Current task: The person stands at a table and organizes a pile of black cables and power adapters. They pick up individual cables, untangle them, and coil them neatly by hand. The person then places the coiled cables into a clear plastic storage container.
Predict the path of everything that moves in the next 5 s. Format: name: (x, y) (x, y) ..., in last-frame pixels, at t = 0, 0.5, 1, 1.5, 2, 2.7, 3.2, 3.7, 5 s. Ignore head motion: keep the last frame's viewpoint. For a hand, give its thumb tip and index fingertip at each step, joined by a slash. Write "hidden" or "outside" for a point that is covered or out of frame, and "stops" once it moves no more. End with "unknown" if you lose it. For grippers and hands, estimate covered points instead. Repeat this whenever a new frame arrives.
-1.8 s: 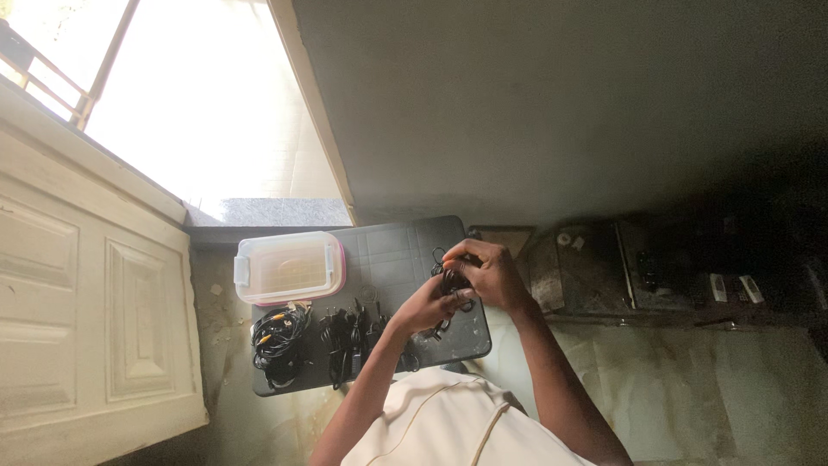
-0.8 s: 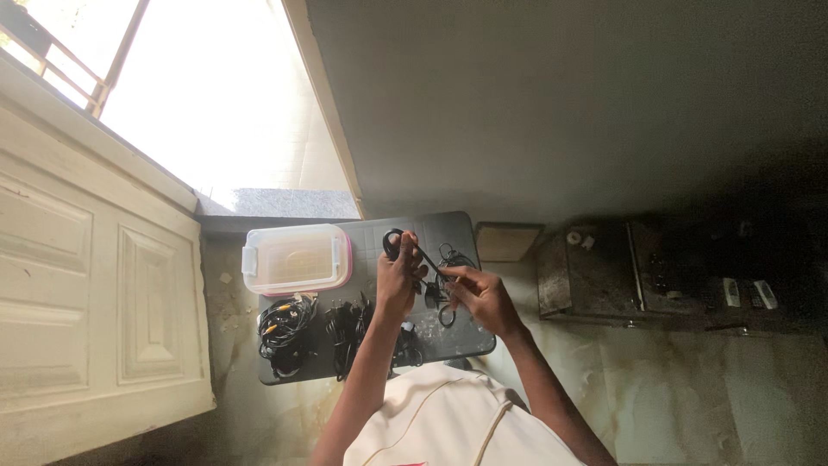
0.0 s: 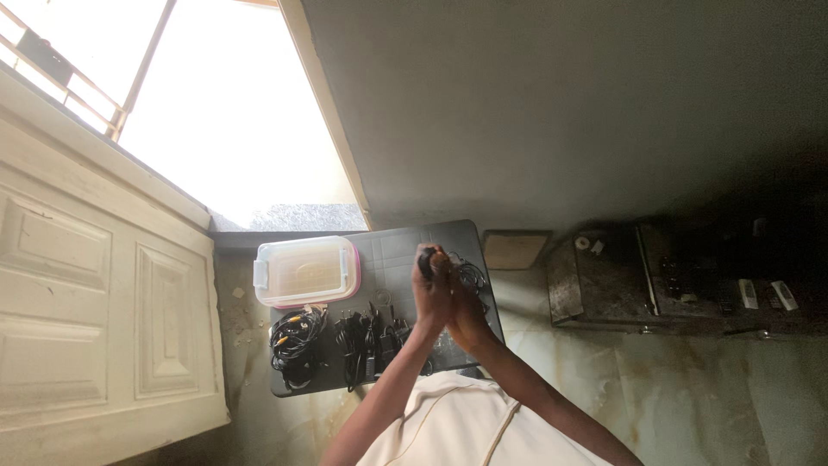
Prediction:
thick black power cord: (428, 263) (449, 261) (407, 263) (397, 253) (441, 264) (449, 275) (434, 262) (431, 256) (453, 259)
left hand: (439, 256)/(446, 258) (451, 263)/(455, 262) (384, 243)/(402, 250) (400, 236)/(409, 245) (427, 256)/(449, 282) (465, 297)/(462, 274) (441, 286)/(433, 250) (427, 276)/(420, 249) (453, 267)/(454, 256)
right hand: (454, 273)/(435, 268) (464, 255)/(462, 257) (446, 282)/(437, 291) (449, 296)/(447, 289) (447, 275)/(446, 268) (456, 256)/(454, 252) (457, 281)/(460, 279) (441, 295)/(442, 290) (460, 270)/(462, 270)

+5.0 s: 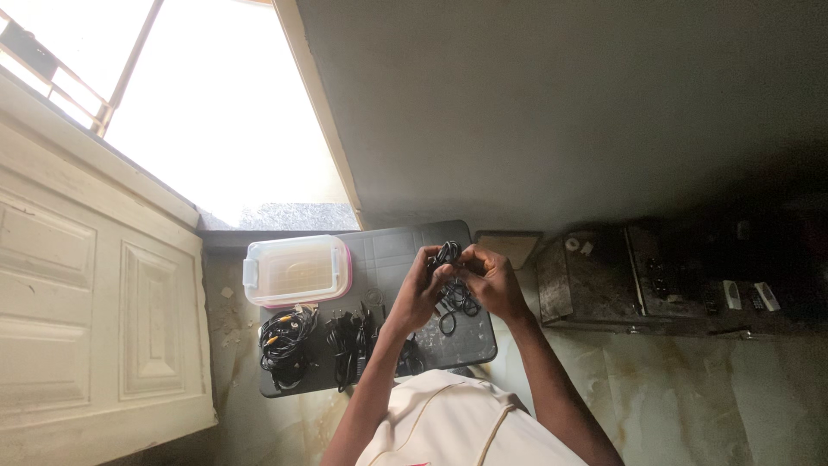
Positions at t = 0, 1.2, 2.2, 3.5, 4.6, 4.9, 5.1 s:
thick black power cord: (446, 256) (450, 248) (462, 256) (467, 273) (371, 307) (344, 320) (343, 326)
left hand: (447, 264)/(447, 253) (445, 259)/(451, 240) (458, 267)/(461, 248) (467, 295)/(458, 276) (385, 312)/(392, 311) (356, 321)/(359, 319) (359, 326)/(359, 323)
right hand: (454, 268)/(456, 267) (459, 259)/(456, 247) (468, 264)/(466, 260) (477, 241)/(470, 245) (408, 305)/(394, 300) (375, 346)/(367, 351) (361, 362)/(359, 364)

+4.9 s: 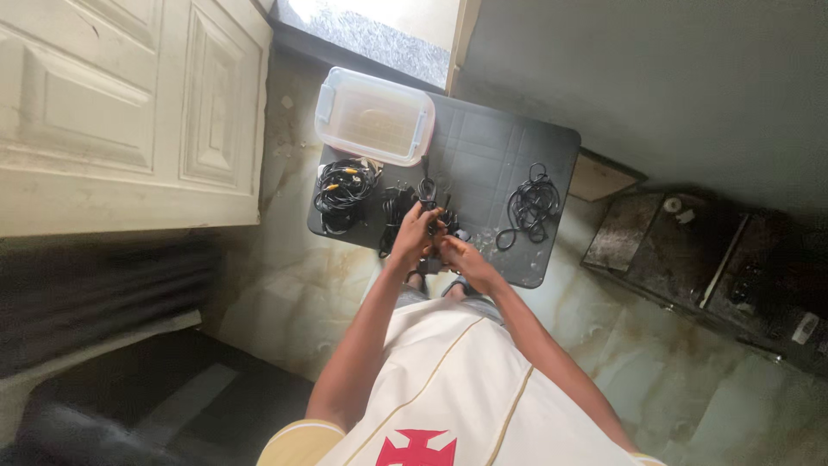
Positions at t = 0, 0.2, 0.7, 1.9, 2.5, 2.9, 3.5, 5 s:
black power adapter with thin cable: (532, 206) (532, 206) (532, 206) (538, 200) (522, 204) (521, 206) (542, 238) (522, 209)
left hand: (434, 211)/(438, 211) (429, 213)/(428, 209) (419, 224)/(417, 211) (467, 228)/(473, 219) (497, 260)/(501, 250) (500, 226)/(497, 215) (529, 225)/(530, 221) (501, 186)/(521, 158)
right hand: (447, 246)/(433, 244) (422, 250)/(417, 250) (410, 257)/(412, 248) (540, 219)/(554, 207) (533, 200)/(540, 194) (534, 222)/(534, 217) (580, 233)/(560, 224) (563, 209)/(557, 196)

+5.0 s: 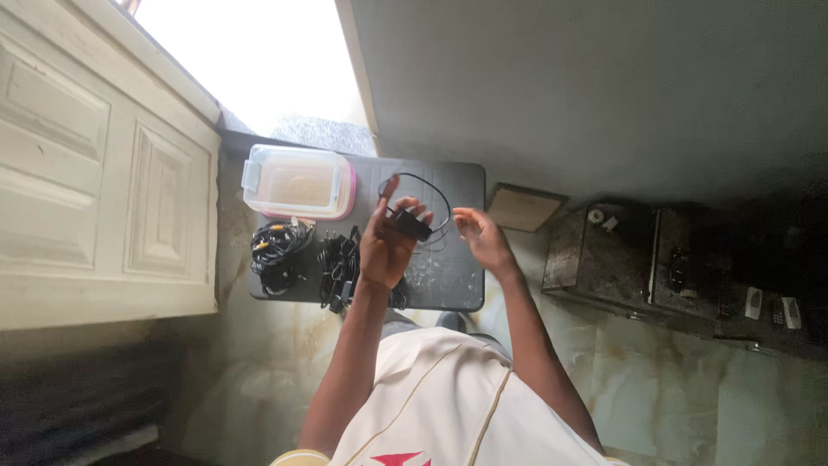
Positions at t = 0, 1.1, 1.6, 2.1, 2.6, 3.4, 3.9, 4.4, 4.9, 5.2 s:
black power adapter with thin cable: (415, 224) (402, 204) (459, 193) (623, 171) (479, 201) (556, 228) (572, 228) (512, 205) (527, 209) (479, 191)
left hand: (379, 202)/(395, 178) (391, 169)/(401, 161) (443, 233)/(453, 210) (413, 250)/(418, 249) (465, 209)/(467, 203) (434, 224)/(427, 223) (412, 210)/(421, 214) (420, 204)/(425, 206) (407, 190)/(407, 188) (436, 204)/(436, 204)
right hand: (455, 219)/(453, 212) (493, 208)/(506, 190) (460, 201)/(449, 209) (615, 166)/(595, 169) (496, 201)/(480, 205) (589, 194)/(570, 203) (630, 199)/(610, 208) (521, 203)/(519, 205) (538, 205)/(538, 207) (469, 210)/(477, 179)

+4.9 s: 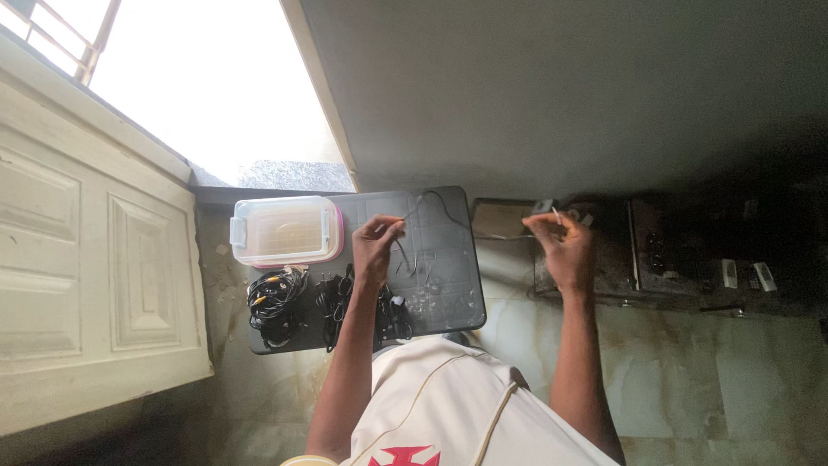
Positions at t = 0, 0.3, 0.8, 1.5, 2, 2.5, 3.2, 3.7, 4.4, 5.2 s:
black power adapter with thin cable: (520, 224) (473, 215) (472, 213) (448, 222) (445, 228) (477, 233) (548, 223) (550, 217) (455, 225) (459, 242)
left hand: (402, 224)/(402, 221) (433, 233)/(433, 233) (449, 247)/(450, 249) (425, 237)/(430, 244) (442, 231)/(443, 232) (456, 251)/(454, 249) (411, 242)/(419, 246) (398, 238)/(404, 228) (433, 237)/(423, 222) (423, 217)/(423, 217)
right hand: (530, 220)/(529, 220) (467, 235)/(469, 205) (485, 211)/(486, 201) (563, 204)/(568, 188) (447, 249)/(449, 238) (488, 223)/(483, 222) (593, 205)/(588, 204) (590, 196)/(583, 194) (499, 210)/(488, 216) (513, 232)/(513, 234)

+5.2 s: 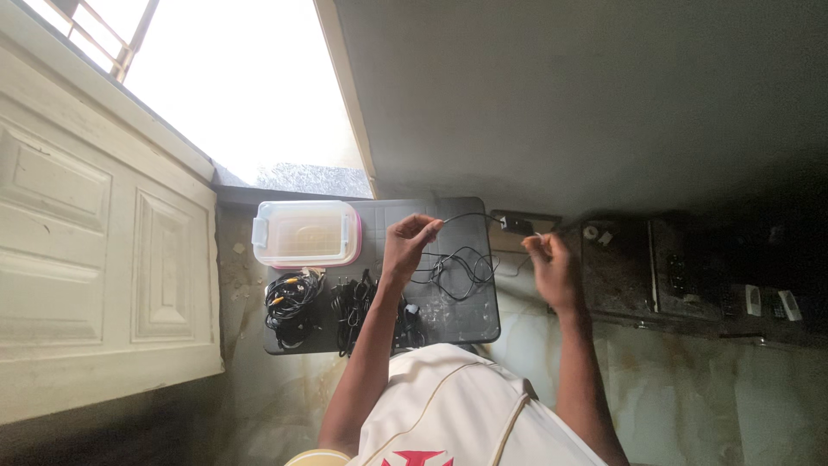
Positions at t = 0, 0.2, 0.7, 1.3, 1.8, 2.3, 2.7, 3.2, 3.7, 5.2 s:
black power adapter with thin cable: (474, 251) (461, 265) (465, 266) (456, 268) (450, 272) (444, 267) (441, 276) (435, 275) (436, 274) (457, 264)
left hand: (440, 224)/(439, 225) (460, 235)/(458, 238) (421, 230)/(436, 241) (422, 222)/(424, 203) (399, 206)/(409, 187) (397, 210)/(418, 200) (388, 212)/(401, 212) (392, 205)/(396, 211) (391, 208)/(407, 203) (454, 235)/(460, 235)
right hand: (528, 243)/(528, 245) (487, 255)/(501, 218) (534, 219)/(522, 224) (490, 229)/(481, 216) (470, 247)/(462, 233) (453, 260)/(443, 250) (450, 270)/(441, 260) (448, 277)/(443, 272) (456, 267)/(450, 258) (464, 256)/(467, 236)

